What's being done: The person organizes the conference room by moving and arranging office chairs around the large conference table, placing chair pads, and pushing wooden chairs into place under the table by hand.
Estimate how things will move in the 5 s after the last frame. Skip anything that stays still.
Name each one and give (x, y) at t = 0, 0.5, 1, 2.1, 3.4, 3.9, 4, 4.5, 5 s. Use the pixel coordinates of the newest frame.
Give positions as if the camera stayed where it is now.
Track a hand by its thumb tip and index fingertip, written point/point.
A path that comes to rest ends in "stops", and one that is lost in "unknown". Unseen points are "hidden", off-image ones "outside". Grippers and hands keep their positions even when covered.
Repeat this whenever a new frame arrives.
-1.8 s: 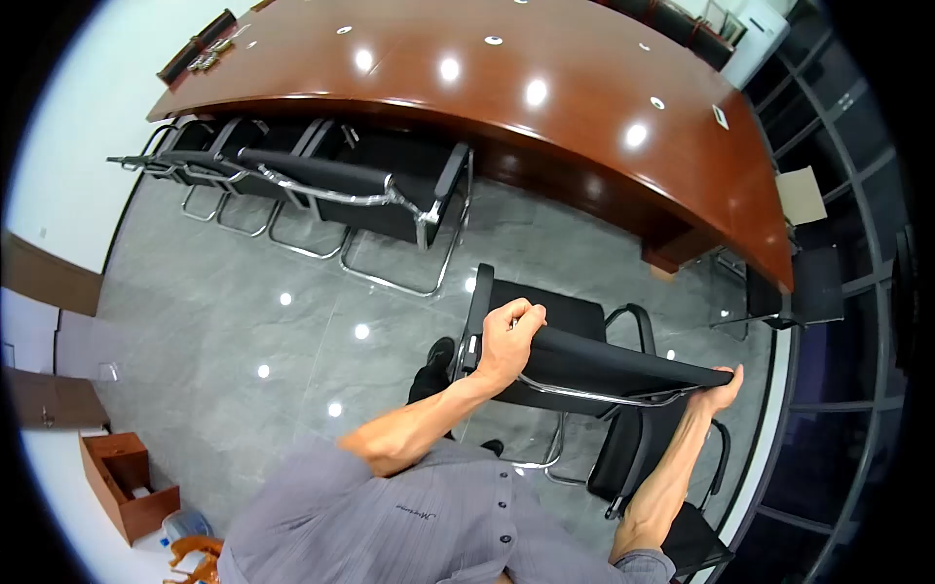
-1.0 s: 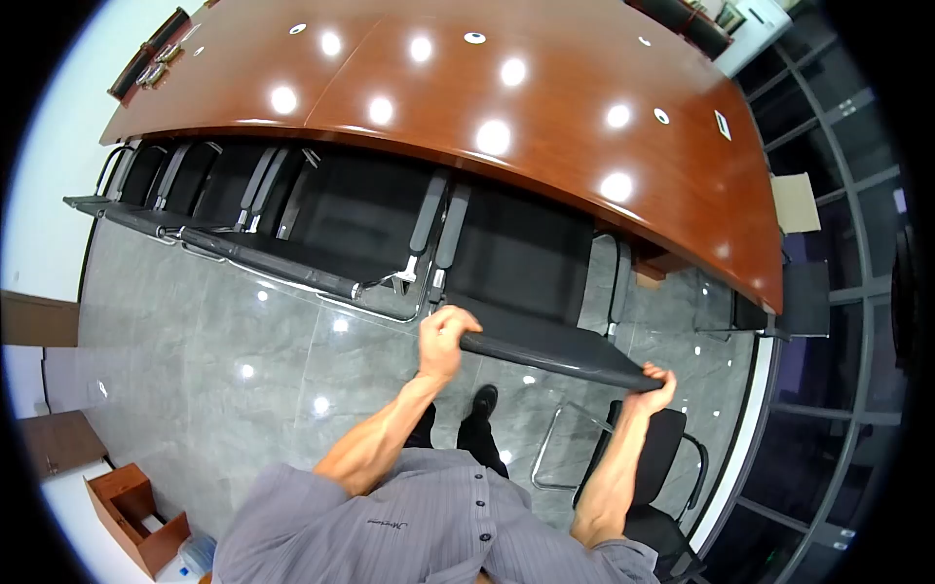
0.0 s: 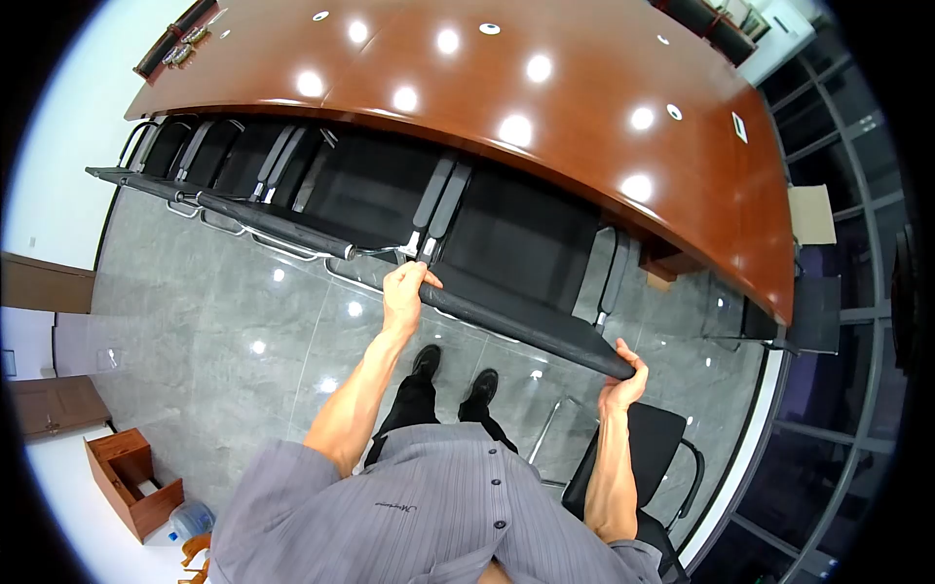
black office chair with chrome frame: (519, 277) (507, 282) (505, 277) (504, 274) (566, 296) stops
black office chair with chrome frame: (646, 460) (646, 460) (646, 460) (646, 460) (628, 518) (636, 515) (642, 510) (680, 441) (695, 366)
left hand: (422, 265)/(433, 284) (360, 287)/(373, 292) (432, 289)/(418, 275) (436, 268)/(431, 275) (590, 520)/(580, 512) (612, 494)/(603, 487) (618, 487)/(609, 480) (668, 400)/(667, 405) (677, 305)/(675, 314)
right hand: (639, 358)/(622, 349) (644, 362)/(622, 349) (647, 360)/(626, 356) (645, 360)/(628, 348) outside (670, 579)/(665, 578) (680, 571)/(677, 569) (760, 470)/(762, 467) (766, 416)/(769, 409)

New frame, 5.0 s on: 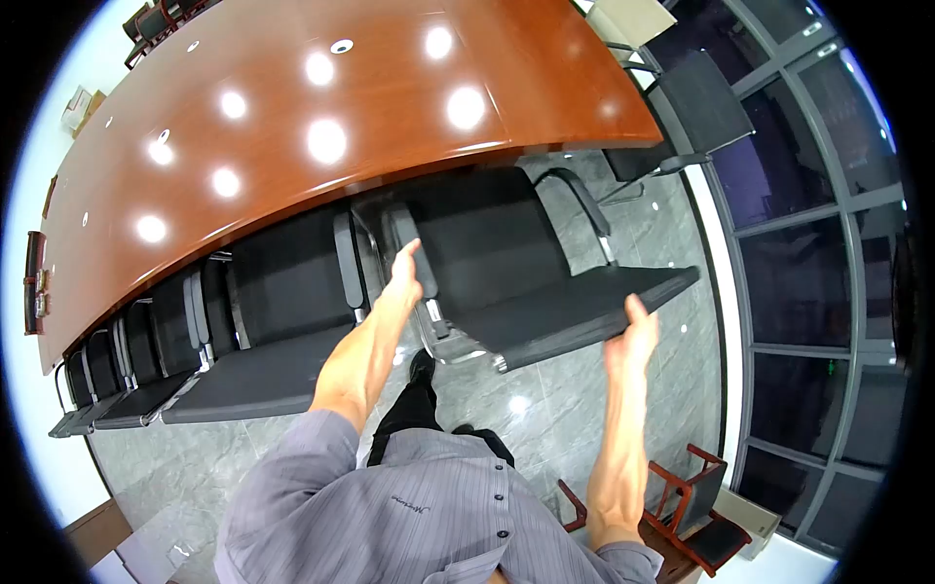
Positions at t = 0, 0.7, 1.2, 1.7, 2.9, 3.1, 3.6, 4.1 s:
black office chair with chrome frame: (511, 277) (522, 276) (502, 280) (491, 283) (480, 275) (485, 279) (510, 264) (531, 253)
left hand: (420, 238)/(435, 244) (439, 342)/(460, 344) (407, 324)/(426, 346) (392, 338)/(411, 356) (479, 330)/(458, 348) (478, 330)/(459, 350) (653, 311)/(650, 301) (629, 312)/(619, 313)
right hand: (631, 298)/(637, 281) (675, 269)/(652, 267) (648, 273)/(622, 270) (638, 286)/(611, 281) (629, 274)/(621, 276) (629, 275)/(621, 276) (662, 277)/(644, 273) (683, 345)/(680, 348)

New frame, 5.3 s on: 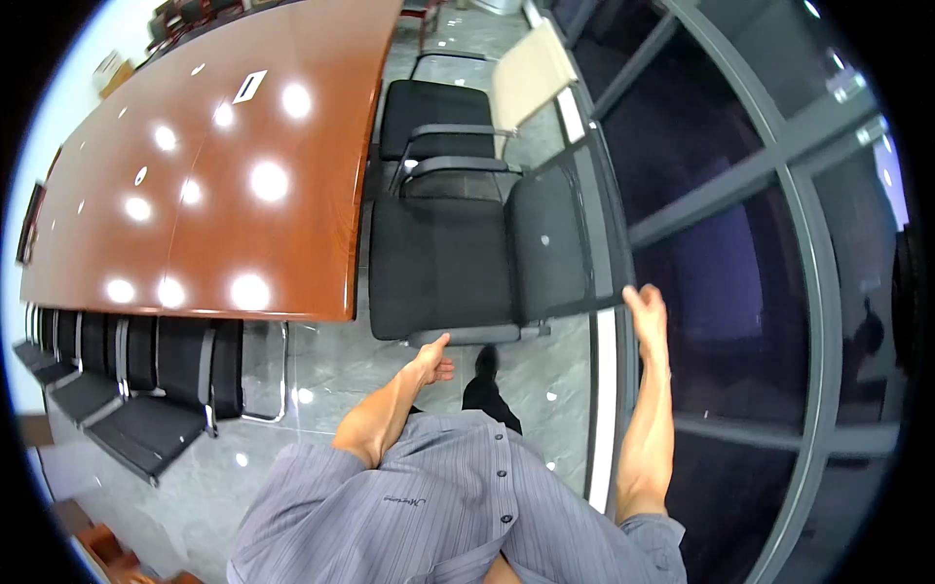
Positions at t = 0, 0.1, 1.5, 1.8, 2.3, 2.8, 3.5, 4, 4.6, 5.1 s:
black mesh-back office chair: (497, 263) (496, 256) (484, 194) (467, 197) (436, 180) (438, 181) (422, 176) (418, 173) (420, 195) (416, 178)
left hand: (452, 335)/(446, 347) (451, 327)/(451, 343) (415, 251)/(419, 257) (388, 271)/(391, 273) (389, 266)/(381, 264) (390, 272)/(381, 273) (383, 262)/(373, 264) (372, 271)/(364, 268) (387, 269)/(396, 278) (473, 267)/(476, 274)
right hand: (625, 293)/(642, 284) (616, 291)/(629, 283) (573, 208)/(571, 202) (545, 230)/(544, 226) (474, 190)/(476, 182) (482, 210)/(480, 199) (461, 195)/(456, 185) (455, 195)/(453, 185) (501, 186)/(489, 188) (592, 190)/(583, 185)

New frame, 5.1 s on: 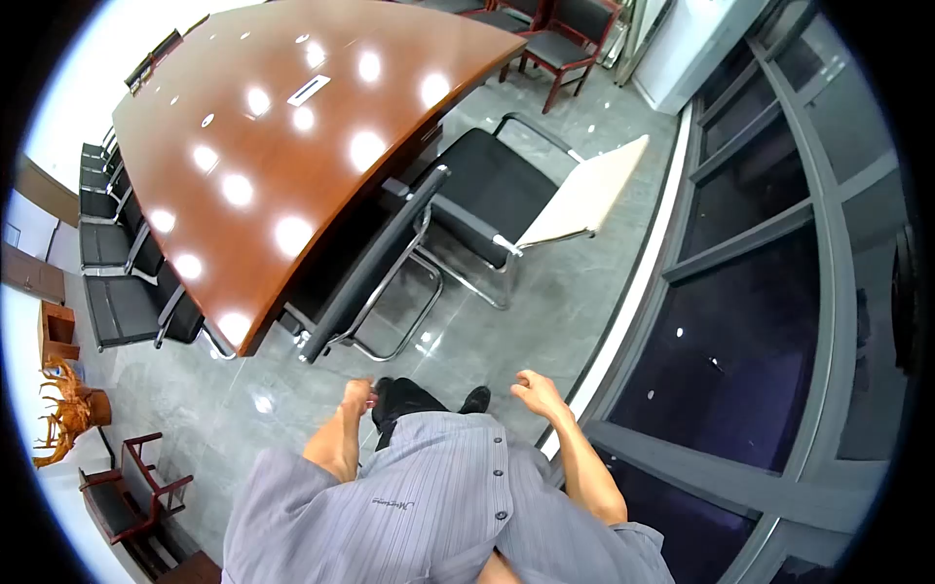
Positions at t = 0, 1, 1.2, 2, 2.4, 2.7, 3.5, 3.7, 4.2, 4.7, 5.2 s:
office chair with beige backrest: (573, 201) (577, 199) (582, 195) (569, 185) (539, 161) (503, 150) (498, 148) stops
left hand: (371, 374)/(374, 380) (544, 229)/(551, 231) (542, 233)/(549, 236) (537, 212)/(542, 215) (498, 188)/(506, 191) (459, 177)/(467, 176) (460, 168)/(463, 168) (465, 167)/(467, 167) (463, 161)/(465, 162) (459, 168)/(462, 166) (458, 168)/(460, 163)
right hand: (514, 387)/(520, 373) (661, 135)/(655, 153) (626, 134)/(622, 147) (593, 147)/(597, 154) (561, 117)/(567, 124) (530, 109)/(534, 117) (524, 108)/(527, 116) (522, 102)/(525, 111) (522, 107)/(524, 117) (533, 93)/(542, 103) (540, 93)/(552, 96)

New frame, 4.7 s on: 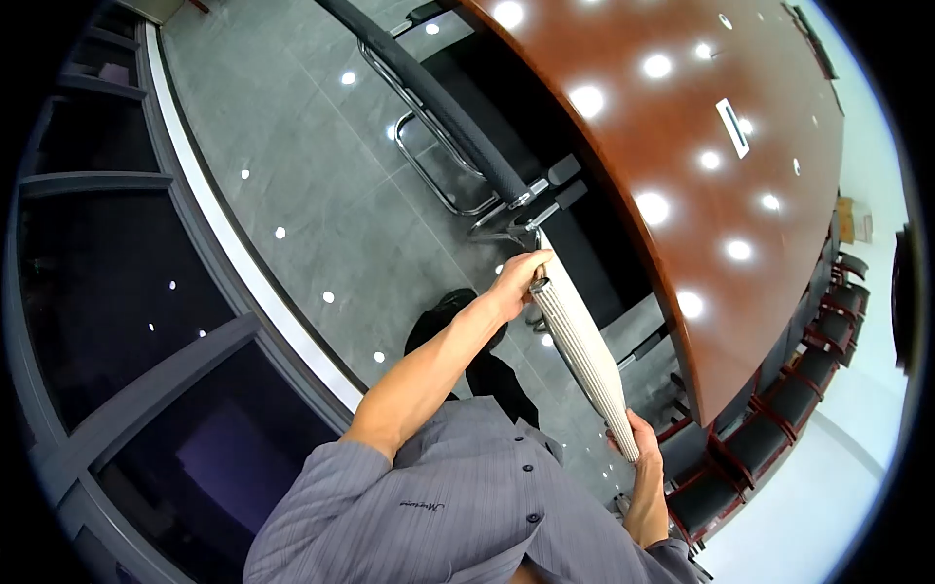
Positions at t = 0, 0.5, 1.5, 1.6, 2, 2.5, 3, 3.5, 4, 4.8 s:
black mesh-back office chair: (453, 109) (453, 109) (465, 96) (463, 96) (454, 97) (409, 105) (404, 120) (451, 134) (497, 183) (497, 183)
office chair with beige backrest: (581, 336) (580, 333) (588, 338) (588, 338) (582, 339) (580, 338) (578, 339) (588, 353) (648, 425) (608, 383)
left hand: (550, 256)/(554, 263) (544, 251)/(555, 259) (526, 153)/(512, 143) (520, 155)/(508, 143) (511, 161)/(507, 161) (436, 158)/(428, 143) (469, 207)/(464, 188) (449, 168)/(453, 166) (576, 295)/(571, 278) (526, 279)/(554, 246)
right hand: (631, 409)/(613, 414) (624, 419)/(613, 434) (633, 419)/(624, 420) (633, 419)/(624, 421) (650, 424)/(642, 424) (644, 425)/(634, 431) (623, 425)/(626, 423) (613, 428)/(626, 416) (612, 429)/(626, 425) (616, 427)/(630, 424)

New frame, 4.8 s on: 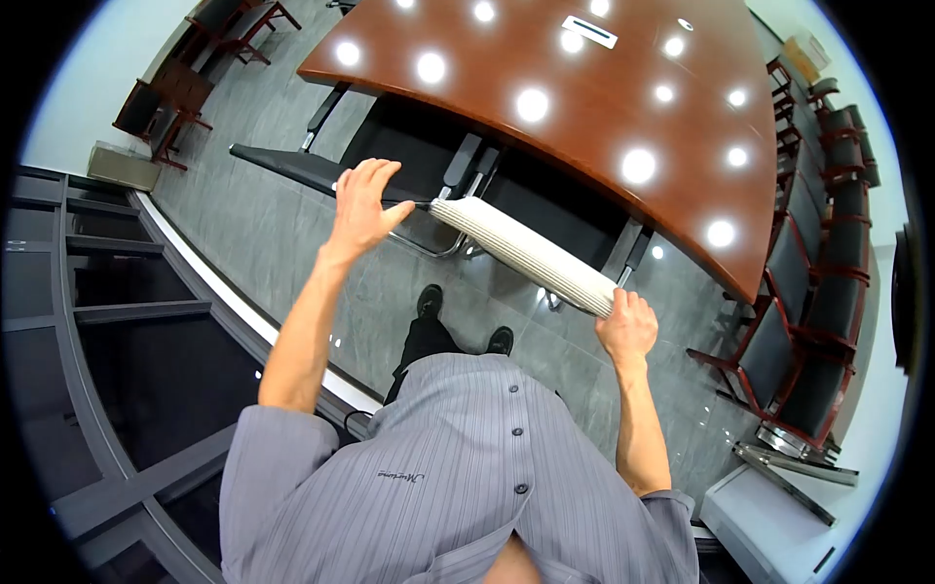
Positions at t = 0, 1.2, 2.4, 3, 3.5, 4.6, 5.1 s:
black mesh-back office chair: (358, 161) (340, 142) (367, 163) stops
left hand: (401, 200)/(396, 167) (371, 200)/(373, 189) (506, 258)/(514, 254) (688, 378)/(700, 357) (747, 428)/(750, 423) (777, 404)/(770, 404) (794, 406)/(775, 419)
right hand: (609, 314)/(617, 302) (543, 267)/(547, 247) (558, 293)/(562, 286) (580, 448)/(582, 446) (652, 479)/(649, 478) (825, 426)/(823, 419) (833, 411)/(833, 405)

